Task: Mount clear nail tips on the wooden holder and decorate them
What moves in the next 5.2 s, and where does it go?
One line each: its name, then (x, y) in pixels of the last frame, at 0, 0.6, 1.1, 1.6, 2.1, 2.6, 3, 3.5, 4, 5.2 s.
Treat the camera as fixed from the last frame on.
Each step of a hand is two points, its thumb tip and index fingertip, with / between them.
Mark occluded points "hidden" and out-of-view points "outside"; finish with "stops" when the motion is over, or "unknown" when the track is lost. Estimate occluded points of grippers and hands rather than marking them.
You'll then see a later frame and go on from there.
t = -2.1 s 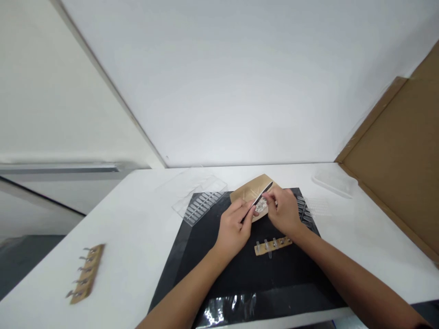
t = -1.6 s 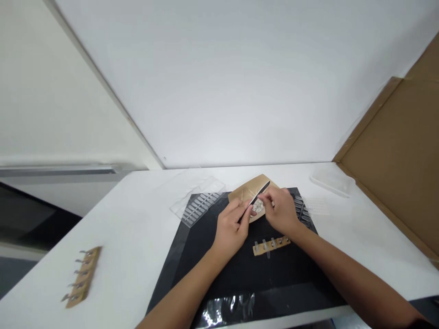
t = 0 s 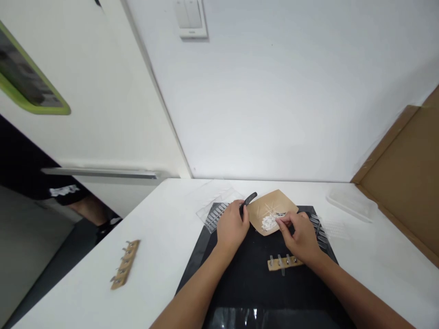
black nail file: (245, 203) (245, 201) (245, 212) stops
clear nail tip: (276, 218) (275, 222) (275, 224) (276, 227) (279, 231) (282, 233) (286, 242) (292, 254) (298, 254) (298, 254)
left hand: (244, 207)/(243, 203) (243, 211)/(242, 209) (273, 223)/(275, 224) (277, 226)/(277, 225) (282, 230)/(279, 231) (283, 232)/(277, 234) (286, 242)/(283, 242) (292, 258)/(292, 252) (296, 262)/(300, 257) (296, 264)/(301, 259)
right hand: (278, 220)/(282, 227) (276, 222)/(281, 229) (278, 224)/(281, 230) (276, 232)/(281, 238) (273, 237)/(280, 228) (277, 242)/(281, 234) (293, 261)/(298, 246) (296, 266)/(298, 249) (295, 265)/(298, 253) (296, 272)/(297, 251)

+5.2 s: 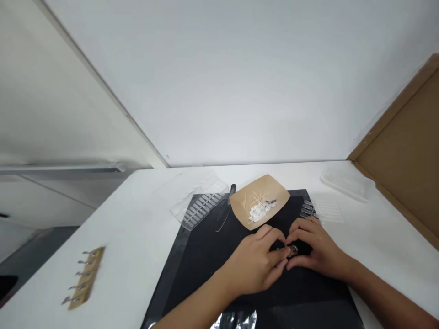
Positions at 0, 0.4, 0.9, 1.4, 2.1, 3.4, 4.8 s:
wooden nail tip holder: (283, 250) (283, 250) (278, 253) (276, 254) (274, 257) (277, 250) (277, 250)
left hand: (286, 261)/(291, 255) (284, 260)/(292, 252) (281, 262)/(283, 249) (282, 264)/(279, 254) (247, 217)/(250, 222) (248, 221)/(250, 223) (252, 223)/(252, 227)
right hand: (286, 269)/(287, 245) (285, 262)/(287, 246) (285, 265)/(288, 244) (287, 263)/(291, 257) (280, 268)/(279, 264) (278, 258)/(275, 262) (279, 265)/(276, 259)

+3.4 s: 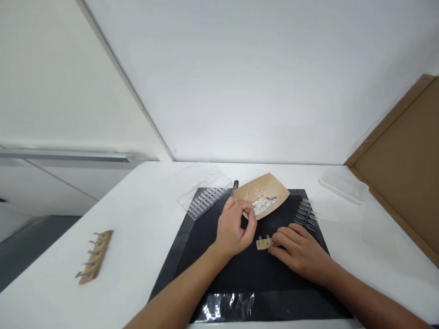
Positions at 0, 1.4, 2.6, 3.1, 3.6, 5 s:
black nail file: (233, 190) (233, 190) (233, 190) (233, 190) (233, 195) (251, 199)
brown paper tray: (261, 196) (261, 196) (266, 198) (270, 206) (266, 207) (266, 207)
clear nail tip: (270, 250) (272, 250) (292, 222) (300, 211) (299, 214) (273, 197)
left hand: (251, 211)/(253, 213) (254, 213)/(255, 217) (239, 200)/(238, 196) (241, 200)/(243, 197) (235, 198)/(230, 197) (256, 210)/(256, 208)
right hand: (276, 248)/(273, 252) (277, 254)/(274, 248) (293, 222)/(294, 225) (301, 214)/(301, 213) (305, 216)/(298, 215) (279, 198)/(277, 202)

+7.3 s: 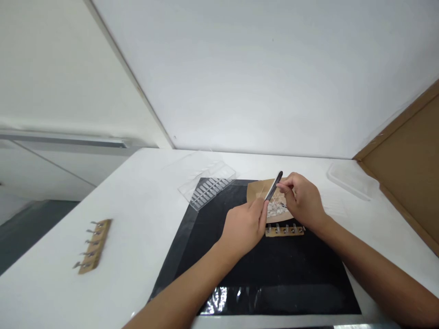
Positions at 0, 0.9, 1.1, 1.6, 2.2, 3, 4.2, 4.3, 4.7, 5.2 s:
clear nail tip: (277, 186) (277, 186) (281, 188) (279, 185) (272, 186) (269, 186) (270, 187) (269, 188) (266, 192) (264, 196)
left hand: (266, 204)/(262, 214) (261, 199)/(259, 203) (260, 196)/(260, 196) (265, 200)/(268, 206) (264, 201)/(265, 212) (264, 200)/(265, 211) (264, 200)/(265, 213) stops
right hand: (278, 182)/(282, 190) (280, 184)/(284, 190) (284, 189)/(286, 194) (281, 184)/(283, 191) (273, 186)/(277, 195) (270, 186)/(274, 194) (272, 183)/(276, 193) (271, 184)/(275, 194) (270, 185)/(274, 195) (269, 189)/(273, 198)

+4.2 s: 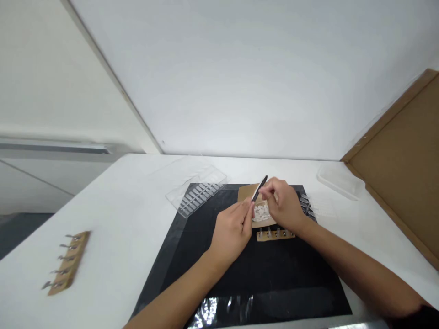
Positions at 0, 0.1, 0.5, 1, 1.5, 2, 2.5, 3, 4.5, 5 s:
black nail file: (256, 195) (256, 192) (255, 194) (255, 194) (244, 185) (222, 185) (232, 202) stops
clear nail tip: (260, 190) (258, 191) (256, 195) (253, 200) (259, 191) (287, 206) (279, 226) (278, 225) (282, 231) hidden
left hand: (253, 204)/(255, 217) (254, 204)/(254, 216) (253, 204)/(255, 217) (252, 203)/(252, 218) (241, 194)/(243, 197) (222, 190)/(221, 194) (254, 207)/(256, 209) (275, 225)/(280, 228) (281, 236)/(280, 234) (285, 245)/(284, 248)
right hand: (262, 186)/(266, 196) (260, 187)/(265, 197) (260, 188)/(264, 198) (258, 192)/(263, 201) (263, 187)/(267, 195) (290, 206)/(297, 210) (283, 225)/(296, 236) (283, 228)/(298, 242) (287, 247)/(290, 227) (294, 242)/(295, 225)

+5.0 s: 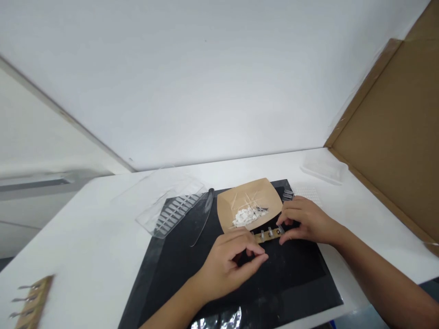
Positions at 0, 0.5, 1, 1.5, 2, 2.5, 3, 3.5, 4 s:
left hand: (265, 255)/(264, 258) (268, 271)/(272, 256) (264, 265)/(258, 284) (263, 264)/(261, 282) (265, 267)/(254, 282) (265, 267)/(256, 277) (266, 267)/(257, 276) (251, 260)/(247, 272) (244, 263)/(241, 270)
right hand: (279, 246)/(279, 227) (277, 243)/(281, 227) (277, 245)/(282, 228) (277, 245)/(281, 228) (279, 245)/(281, 234) (277, 242)/(284, 235) (276, 239)/(283, 235) (281, 250)/(275, 227) (277, 244)/(278, 228)

